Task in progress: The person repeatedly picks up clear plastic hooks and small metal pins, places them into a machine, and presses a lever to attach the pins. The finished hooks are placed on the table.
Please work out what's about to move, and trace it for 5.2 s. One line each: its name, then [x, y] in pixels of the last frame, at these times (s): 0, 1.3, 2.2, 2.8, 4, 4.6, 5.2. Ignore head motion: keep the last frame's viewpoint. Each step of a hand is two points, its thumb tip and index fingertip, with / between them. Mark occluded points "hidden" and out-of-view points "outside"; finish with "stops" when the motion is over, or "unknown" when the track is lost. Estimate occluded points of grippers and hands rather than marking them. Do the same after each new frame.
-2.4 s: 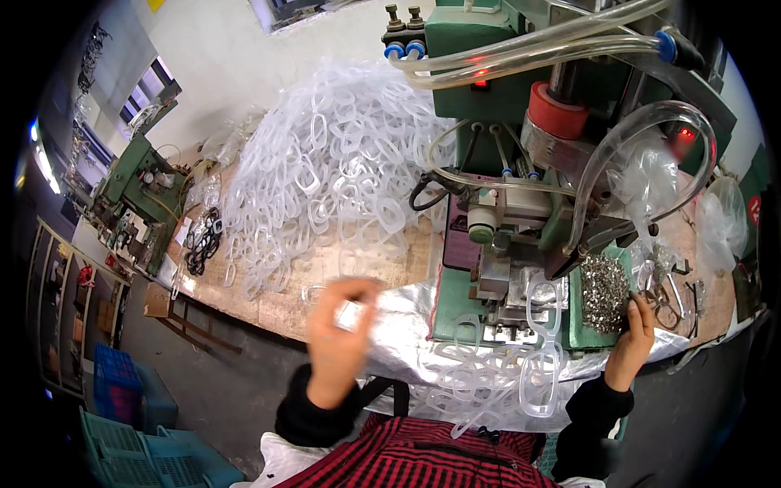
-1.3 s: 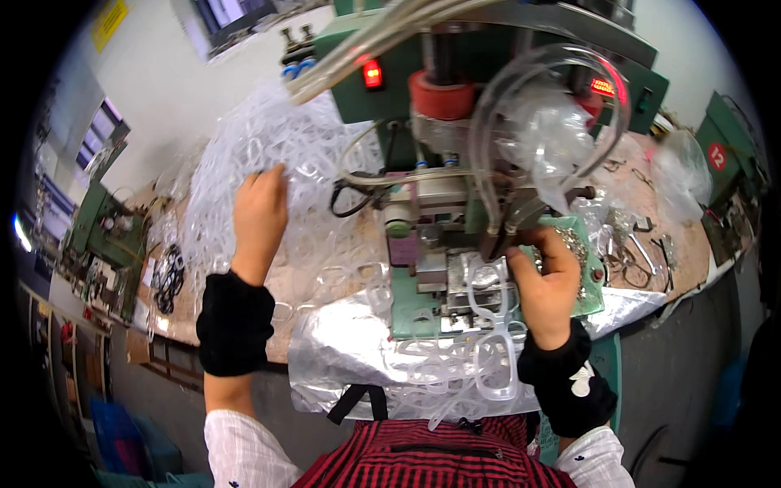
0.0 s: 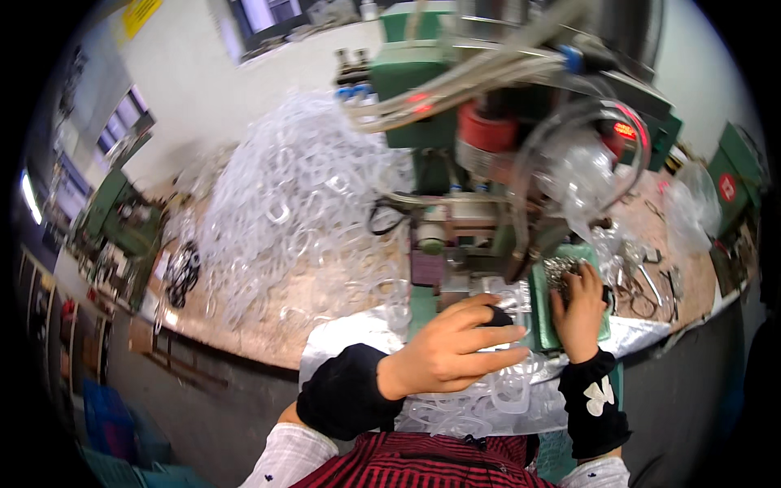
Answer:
clear plastic eyeglass frame: hidden [374, 280] [500, 353] [509, 345] [509, 345] hidden hidden
clear plastic eyeglass frame: hidden hidden hidden hidden [335, 266] [364, 305] [361, 270]
left hand: [490, 357]/[522, 349] [395, 280]/[384, 279] [482, 360]/[497, 353] [451, 329]/[451, 307] [341, 260]/[346, 264] [358, 285]/[357, 277] [378, 248]/[393, 243]
right hand: [561, 293]/[569, 279] [534, 275]/[547, 250] [565, 302]/[570, 289] [587, 293]/[589, 287] [525, 279]/[543, 248] [507, 281]/[526, 246] [584, 295]/[586, 288]

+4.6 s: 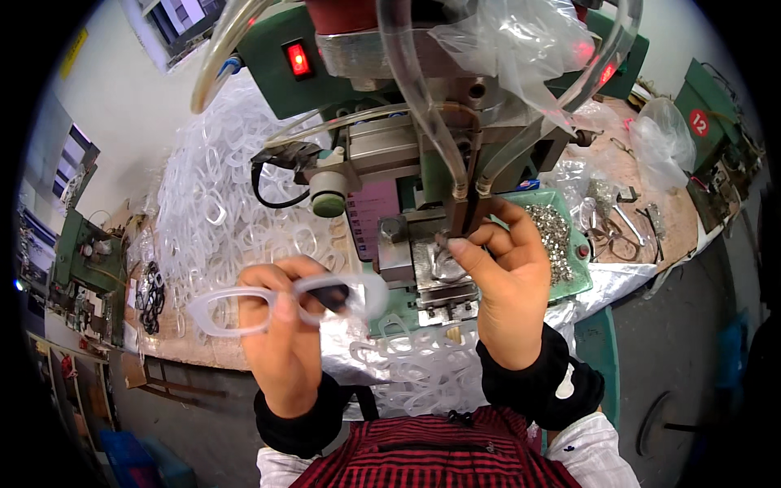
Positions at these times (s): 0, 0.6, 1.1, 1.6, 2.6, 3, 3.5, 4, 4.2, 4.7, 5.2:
clear plastic eyeglass frame: [288, 304] [242, 274] [253, 253] [424, 356] [263, 260] [467, 323] [468, 325] [468, 325] [468, 325] [468, 325] hidden
clear plastic eyeglass frame: hidden hidden hidden hidden hidden hidden hidden hidden hidden [259, 252] [297, 240]
left hand: [273, 284]/[274, 273] [250, 245]/[280, 232] [249, 231]/[289, 221] [435, 347]/[444, 363] [262, 232]/[294, 228] [478, 301]/[484, 322] [360, 282]/[355, 281] [303, 220]/[266, 203] [272, 254]/[267, 237] [268, 253]/[270, 249] [311, 258]/[325, 233]
right hand: [456, 246]/[474, 200] [557, 245]/[557, 237] [465, 250]/[484, 211] [459, 266]/[462, 248] [463, 246]/[457, 236] [578, 232]/[578, 223] [551, 244]/[553, 234] [565, 268]/[565, 260] [569, 292]/[568, 285] [478, 242]/[500, 202] [459, 244]/[480, 199]

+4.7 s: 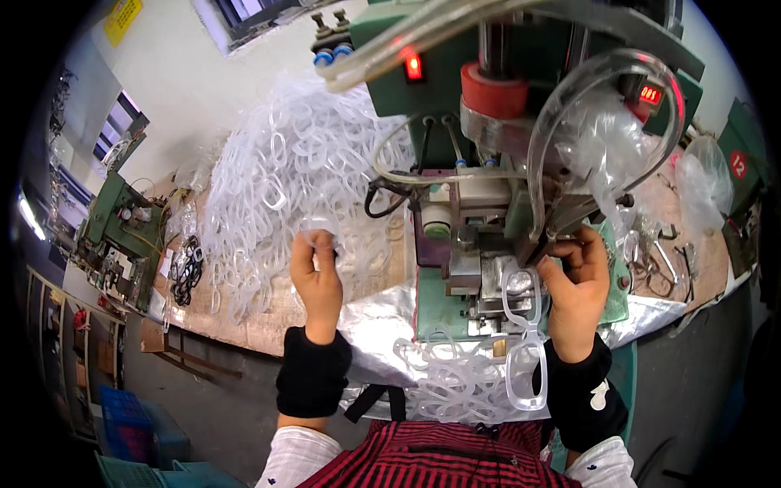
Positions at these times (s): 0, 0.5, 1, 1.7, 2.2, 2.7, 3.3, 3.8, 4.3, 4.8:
clear plastic eyeglass frame: [317, 242] [385, 235] [414, 147] [382, 292] [375, 214] [474, 340] [535, 338] stops
left hand: [331, 244]/[332, 241] [422, 253]/[434, 232] [444, 210]/[440, 188] [407, 330]/[431, 311] [392, 228]/[400, 204] [488, 334]/[501, 317] [512, 347]/[545, 333] [419, 248]/[406, 224] [374, 227]/[365, 221] [370, 256]/[369, 249]
right hand: [541, 261]/[564, 226] [529, 260]/[549, 221] [584, 271]/[591, 261] [591, 252]/[594, 243] [528, 263]/[549, 225] [543, 308]/[556, 235] [591, 310]/[603, 297] [590, 263]/[592, 255] [601, 278]/[602, 271] [545, 257]/[573, 221]

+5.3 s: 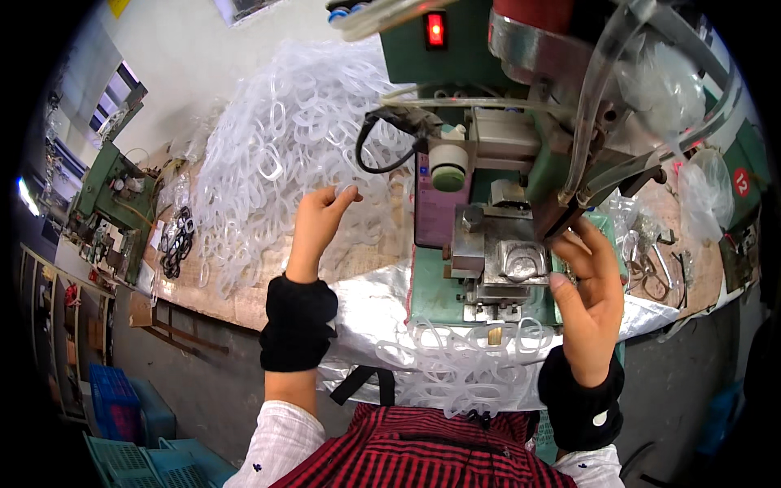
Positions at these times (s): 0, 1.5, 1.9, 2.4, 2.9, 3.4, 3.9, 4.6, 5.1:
clear plastic eyeglass frame: [350, 203] [536, 328] [534, 323] [534, 323] [534, 323] hidden hidden hidden hidden
clear plastic eyeglass frame: hidden hidden hidden hidden [364, 209] [372, 303] [526, 335] [529, 327] [529, 327]
left hand: [354, 194]/[350, 203] [509, 359]/[513, 348] [491, 354]/[504, 347] [375, 220]/[376, 213] [390, 200]/[382, 196] [406, 254]/[417, 223] [508, 343]/[537, 335] [467, 308]/[477, 288] [439, 239]/[422, 220]
right hand: [562, 282]/[585, 228] [602, 260]/[605, 254] [600, 259]/[602, 251] [584, 260]/[586, 250] [572, 266]/[586, 246] [548, 251]/[571, 213] [585, 270]/[593, 258] [605, 262]/[606, 255] [592, 256]/[593, 243]

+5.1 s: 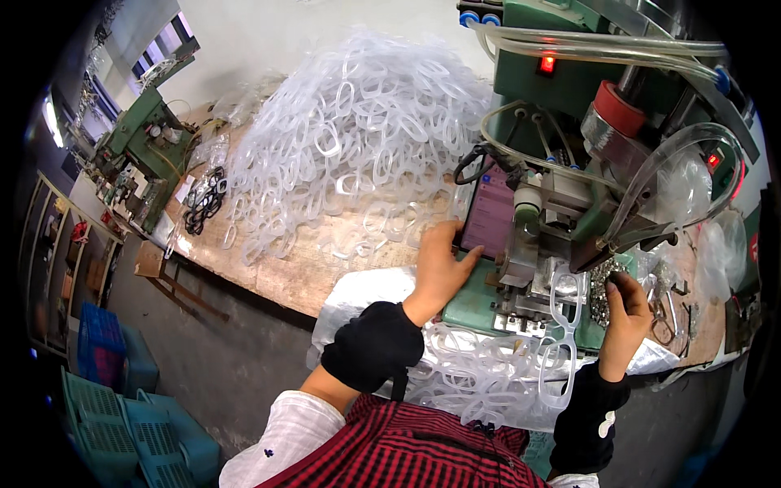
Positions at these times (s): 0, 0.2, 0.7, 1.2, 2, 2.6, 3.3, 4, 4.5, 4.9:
clear plastic eyeglass frame: hidden hidden [345, 199] [529, 239] [560, 337] [559, 338] [559, 338] hidden hidden hidden
clear plastic eyeglass frame: hidden hidden hidden hidden hidden hidden [390, 233] [567, 341] [562, 335] [561, 336]
left hand: [476, 249]/[463, 227] [437, 244]/[421, 223] [344, 210]/[347, 216] [541, 253]/[541, 233] [551, 361]/[571, 343] [322, 238]/[317, 235] [390, 215]/[393, 227] [558, 407]/[547, 377] [553, 409]/[553, 376] [471, 258]/[455, 222]
right hand: [614, 288]/[617, 276] [623, 320]/[626, 312] [578, 274]/[599, 248] [582, 288]/[606, 248] [621, 293]/[622, 286] [606, 297]/[609, 290] [582, 274]/[604, 250] [597, 287]/[605, 264] [613, 291]/[619, 288] [620, 284]/[618, 277]

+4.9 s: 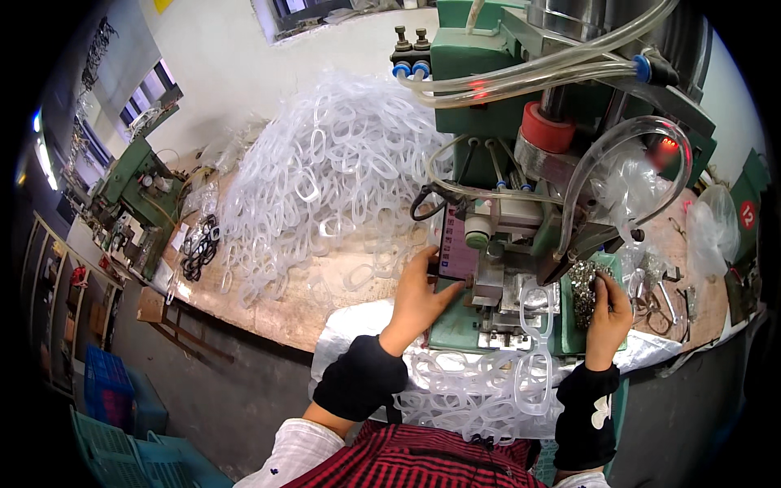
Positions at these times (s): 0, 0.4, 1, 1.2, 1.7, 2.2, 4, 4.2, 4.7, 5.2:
clear plastic eyeglass frame: hidden hidden [362, 231] [392, 257] [421, 277] [523, 347] [527, 348] [527, 348] hidden hidden
clear plastic eyeglass frame: hidden hidden hidden hidden hidden hidden [361, 268] [360, 282] [475, 260] [534, 352]
left hand: [453, 282]/[434, 249] [375, 252]/[373, 236] [365, 232]/[370, 222] [363, 251]/[386, 232] [452, 270]/[457, 244] [514, 352]/[542, 343] [356, 267]/[342, 276] [378, 282]/[360, 287] [499, 248]/[461, 263] [556, 391]/[533, 383]
right hand: [603, 285]/[600, 279] [615, 328]/[616, 321] [569, 291]/[571, 282] [573, 274]/[575, 265] [542, 285]/[568, 249] [576, 302]/[594, 254] [570, 281]/[572, 270] [546, 282]/[561, 259] [549, 302]/[569, 257] [598, 305]/[607, 298]

